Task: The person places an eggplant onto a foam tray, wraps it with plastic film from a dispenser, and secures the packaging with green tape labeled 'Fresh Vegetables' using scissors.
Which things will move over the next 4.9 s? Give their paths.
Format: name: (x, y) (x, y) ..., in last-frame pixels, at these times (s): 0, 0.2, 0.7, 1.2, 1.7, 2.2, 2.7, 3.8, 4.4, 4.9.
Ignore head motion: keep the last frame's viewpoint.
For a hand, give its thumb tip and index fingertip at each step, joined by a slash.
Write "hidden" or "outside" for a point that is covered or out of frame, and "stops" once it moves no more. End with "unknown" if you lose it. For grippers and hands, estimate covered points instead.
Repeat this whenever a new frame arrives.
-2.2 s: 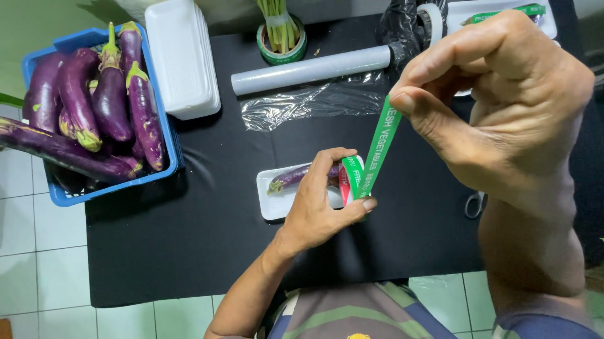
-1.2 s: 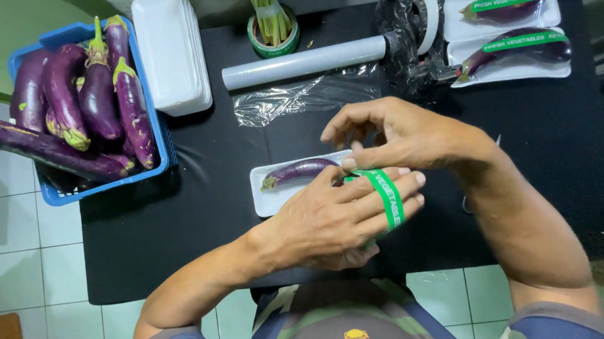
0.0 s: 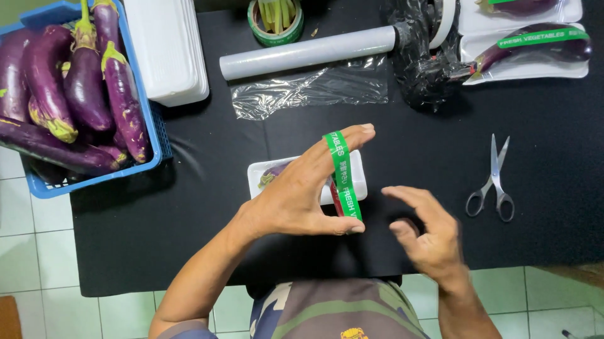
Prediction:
green tape roll: (343, 201) (345, 205) (346, 215) (346, 224) (350, 227) (352, 231) (340, 217) (438, 159) stops
green printed tape strip: (340, 158) (334, 156) (331, 161) (342, 170) (346, 171) (350, 175) (328, 159) (331, 151) (323, 143) (330, 117)
scissors with dark handles: (494, 179) (494, 179) (460, 213) (403, 210) (406, 207) (408, 206) (481, 191) (493, 187) stops
left hand: (366, 230)/(369, 135) (359, 227)/(362, 133) (346, 237)/(359, 144) (342, 243)/(368, 158) (343, 241)/(372, 159) (345, 247)/(379, 165) (339, 235)/(359, 143) (327, 201)/(352, 114) (372, 187)/(347, 123) (361, 193)/(369, 165)
right hand: (394, 224)/(389, 194) (476, 208)/(501, 194) (479, 243)/(481, 215) (428, 243)/(396, 212) (431, 235)/(401, 211) (431, 234)/(404, 211) (496, 224)/(508, 191) (391, 188)/(393, 166) (341, 135)/(343, 157) (364, 83)/(362, 111)

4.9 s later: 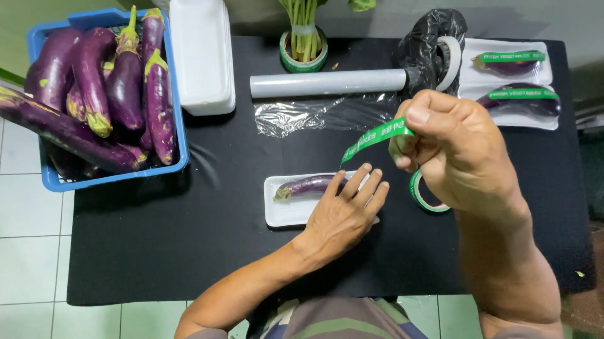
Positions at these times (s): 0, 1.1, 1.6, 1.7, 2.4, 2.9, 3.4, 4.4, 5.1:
green printed tape strip: (376, 137) (348, 188) (327, 191) (326, 190) (325, 188) (325, 188) (324, 188) (327, 186) (322, 185)
left hand: (373, 212)/(385, 185) (305, 180)/(302, 189) (291, 186)/(292, 186) (290, 187)/(291, 186) (291, 185)/(289, 185) (291, 187)/(288, 188) (289, 187)/(286, 190) (328, 206)/(325, 180) (333, 227)/(332, 189)
right hand: (410, 112)/(403, 134) (389, 185)/(396, 204) (363, 194)/(367, 202) (362, 192)/(366, 201) (361, 190)/(365, 198) (361, 188)/(364, 196) (359, 188)/(363, 196) (350, 187)/(363, 197) (331, 226)/(330, 191)

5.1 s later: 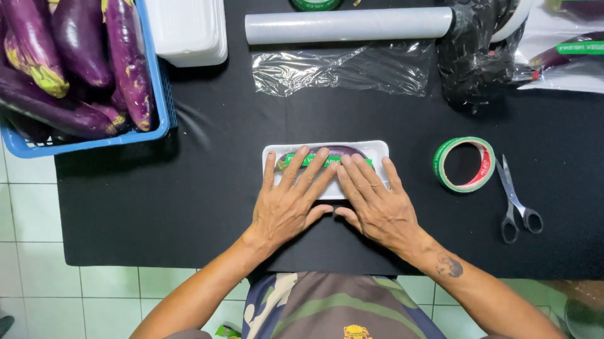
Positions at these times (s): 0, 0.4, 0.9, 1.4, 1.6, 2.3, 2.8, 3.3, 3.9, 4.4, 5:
green tape roll: (464, 165) (464, 165) (464, 165) (464, 165) (464, 165) (464, 165) (468, 172) (487, 181) stops
green printed tape strip: (327, 161) (338, 166) (479, 165) (585, 110) (592, 113) stops
scissors with dark handles: (512, 200) (512, 200) (512, 200) (512, 200) (512, 200) (514, 191) (533, 224) stops
wrapped foam tray with eggplant: (327, 170) (328, 174) (448, 167) (550, 120) (557, 123) (571, 126) stops
left hand: (337, 207)/(338, 164) (273, 194)/(250, 158) (364, 201)/(355, 154) (335, 190)/(340, 166) (336, 187)/(342, 166) (335, 185)/(343, 170) (280, 146)/(273, 125) (258, 95)/(254, 101) (257, 87)/(256, 90) (297, 88)/(288, 63) (340, 81)/(330, 48)
right hand: (334, 208)/(336, 167) (400, 195)/(417, 166) (558, 192)/(545, 177) outside outside (507, 200)/(523, 187) (456, 201)/(458, 192) (423, 112)/(431, 97) (423, 88)/(424, 89) (447, 60)/(447, 60) (446, 49)/(447, 50)

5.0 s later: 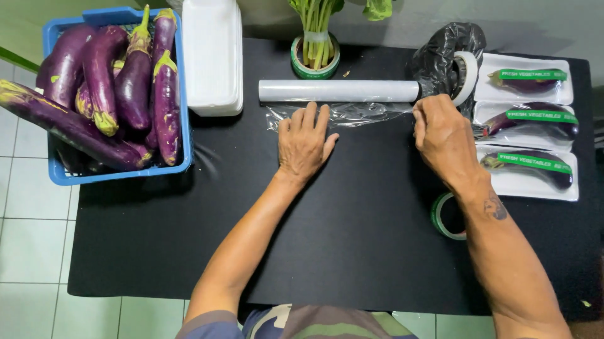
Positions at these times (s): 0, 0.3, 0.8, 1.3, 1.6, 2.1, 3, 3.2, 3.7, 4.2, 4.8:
roll of plastic film: (338, 91) (339, 90) (339, 90) (337, 98) (337, 160) (340, 155) (345, 136) (346, 106) (338, 143) (340, 178) (339, 211)
left hand: (335, 132)/(327, 108) (291, 111)/(296, 102) (268, 105)/(274, 102) (265, 90)/(266, 89) (266, 97)/(266, 96) (263, 108)/(263, 110) (260, 72)/(261, 77) (259, 71)/(258, 78) (260, 200)/(260, 206) (267, 246)/(265, 249) (269, 267)/(267, 268)
right hand: (416, 111)/(417, 112) (417, 111)/(419, 115) (408, 118)/(413, 93) (401, 93)/(404, 97) (420, 105)/(419, 115) (415, 120)/(417, 127) (449, 89)/(452, 93) (441, 86)/(447, 84) (429, 212)/(412, 209) (398, 255)/(390, 258) (396, 275)/(390, 275)

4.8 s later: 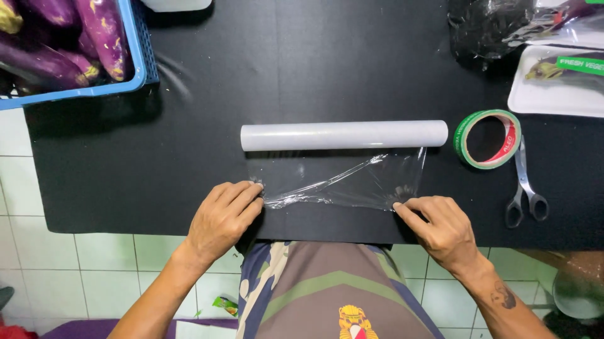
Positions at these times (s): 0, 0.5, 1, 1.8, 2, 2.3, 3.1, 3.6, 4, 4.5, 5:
roll of plastic film: (343, 136) (345, 145) (345, 159) (345, 157) (352, 156) (352, 153) (346, 145) (345, 104) (345, 92) (345, 104) (345, 104)
left hand: (261, 201)/(258, 202) (264, 215)/(259, 212) (265, 221)/(261, 220) (316, 182)/(326, 181) (342, 177)/(348, 177) (352, 166)/(365, 141) (352, 207)/(367, 190) (344, 243)/(379, 201) (350, 239)/(374, 194) (317, 194)/(316, 143) (330, 195)/(342, 148)
right hand: (407, 209)/(399, 209) (407, 218)/(396, 218) (406, 228)/(395, 225) (414, 223)/(424, 230) (411, 216)/(441, 205) (378, 191)/(444, 171) (383, 218)/(407, 192) (327, 97)/(350, 50) (368, 63)/(371, 22) (375, 197)/(424, 161) (348, 239)/(341, 209)

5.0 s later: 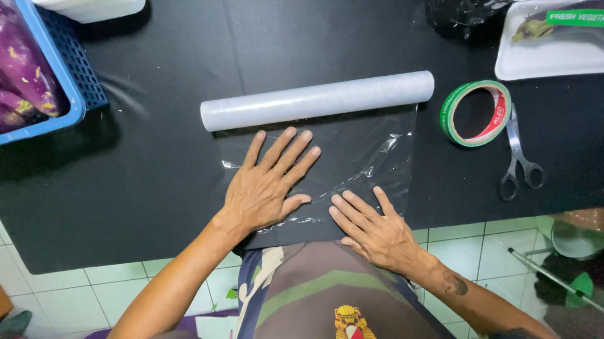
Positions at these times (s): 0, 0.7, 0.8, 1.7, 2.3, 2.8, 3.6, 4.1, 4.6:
roll of plastic film: (317, 101) (317, 101) (317, 101) (309, 47) (307, 48) outside outside outside outside
left hand: (314, 200)/(320, 150) (311, 215)/(313, 149) (311, 217)/(315, 150) (320, 215)/(337, 159) (323, 163)/(323, 106) (319, 159)/(323, 92) (290, 47)/outside (285, 39)/outside (290, 39)/outside
right hand: (339, 241)/(329, 212) (363, 227)/(377, 185) (362, 234)/(368, 197) (294, 12)/outside (292, 46)/outside outside (302, 8)/outside (308, 9)/outside (305, 11)/outside

